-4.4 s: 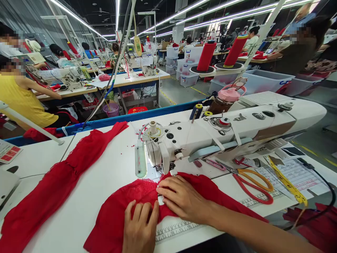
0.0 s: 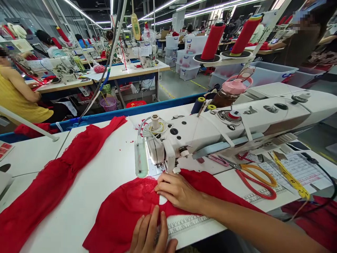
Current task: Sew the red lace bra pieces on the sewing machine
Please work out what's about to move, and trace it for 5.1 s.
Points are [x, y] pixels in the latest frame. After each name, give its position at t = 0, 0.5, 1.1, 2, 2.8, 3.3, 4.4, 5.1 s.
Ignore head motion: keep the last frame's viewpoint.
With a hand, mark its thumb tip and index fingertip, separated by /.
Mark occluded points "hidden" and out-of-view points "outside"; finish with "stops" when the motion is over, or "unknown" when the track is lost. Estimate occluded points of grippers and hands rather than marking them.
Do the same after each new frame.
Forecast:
red lace bra piece: [154, 197] [155, 197] [156, 195] [159, 191] stops
left hand: [169, 231]/[165, 214] [169, 230]/[161, 210] [175, 231]/[164, 209] [155, 199]/[159, 191] [160, 204]/[157, 190] stops
right hand: [159, 191]/[157, 192] [158, 190]/[157, 192] [163, 187]/[157, 189] [166, 199]/[160, 184] [172, 212]/[163, 181] stops

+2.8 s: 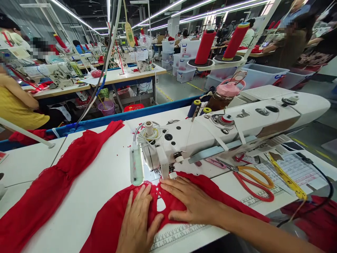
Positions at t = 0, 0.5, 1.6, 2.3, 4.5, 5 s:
red lace bra piece: [155, 197] [155, 197] [155, 197] [155, 197] [153, 210] [153, 205]
right hand: [170, 219]/[160, 186] [170, 219]/[160, 186] [170, 219]/[160, 186] [170, 220]/[160, 186] [176, 224]/[168, 223] [167, 217]/[166, 221]

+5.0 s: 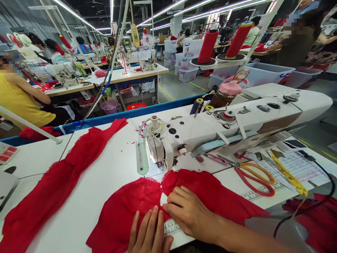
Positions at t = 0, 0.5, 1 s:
left hand: [168, 230]/[163, 212] [166, 228]/[162, 212] [154, 217]/[160, 208]
right hand: [170, 208]/[169, 212] [169, 209]/[160, 205] [173, 197]/[161, 194]

